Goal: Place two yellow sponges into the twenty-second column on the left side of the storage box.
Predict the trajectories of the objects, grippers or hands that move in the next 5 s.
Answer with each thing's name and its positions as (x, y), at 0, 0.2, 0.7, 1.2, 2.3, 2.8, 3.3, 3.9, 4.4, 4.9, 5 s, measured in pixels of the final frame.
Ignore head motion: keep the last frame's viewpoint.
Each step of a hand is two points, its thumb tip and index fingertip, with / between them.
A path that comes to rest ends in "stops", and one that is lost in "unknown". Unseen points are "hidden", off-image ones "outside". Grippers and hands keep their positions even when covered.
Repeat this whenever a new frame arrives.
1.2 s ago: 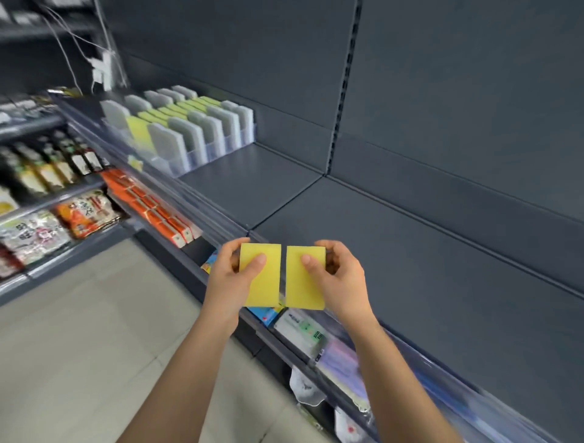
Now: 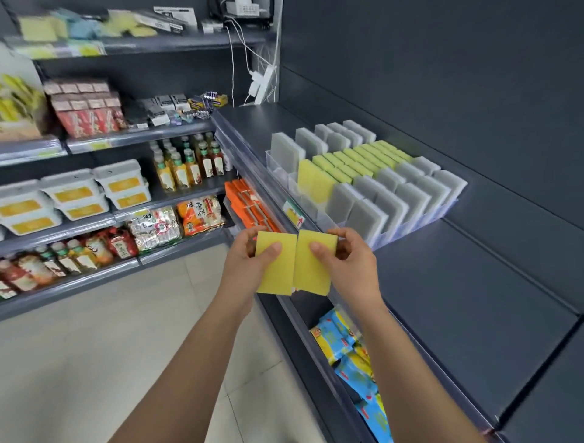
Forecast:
yellow sponge with green backing: (276, 263) (270, 233) (279, 188) (302, 173) (316, 183) (314, 196) stops
yellow sponge with green backing: (314, 262) (302, 231) (311, 181) (322, 184) (321, 195) (319, 200) stops
left hand: (277, 240)/(267, 226) (270, 211)/(262, 195) (273, 168)/(270, 151) (299, 151)/(298, 134) (306, 162)/(315, 151) (299, 176)/(313, 165) (299, 180)/(306, 170) (296, 179)/(311, 170) (313, 182)/(324, 175) (308, 174)/(317, 164) (305, 168)/(313, 155)
right hand: (312, 242)/(326, 231) (297, 215)/(314, 204) (306, 170)/(321, 160) (321, 172)/(334, 162) (321, 183)/(333, 176) (318, 189)/(330, 182) (317, 193)/(315, 190) (316, 188)/(322, 181) (342, 199)/(344, 190) (326, 182)/(337, 176) (316, 179)/(326, 174)

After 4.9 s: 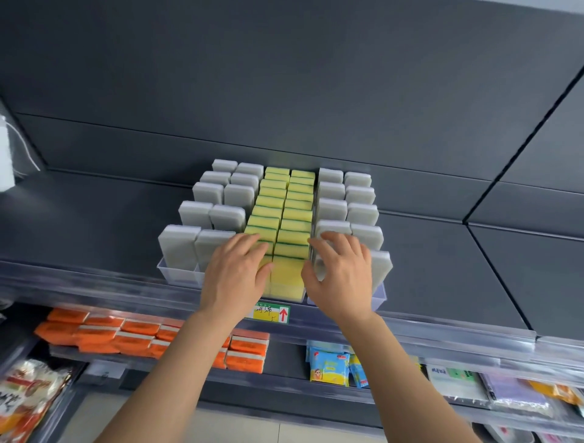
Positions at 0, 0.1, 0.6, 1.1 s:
left hand: (271, 263)/(263, 242) (262, 259)/(248, 234) (250, 224)/(242, 210) (241, 230)/(240, 209)
right hand: (312, 261)/(313, 245) (294, 264)/(297, 249) (278, 270)/(285, 256) (276, 269)/(284, 256)

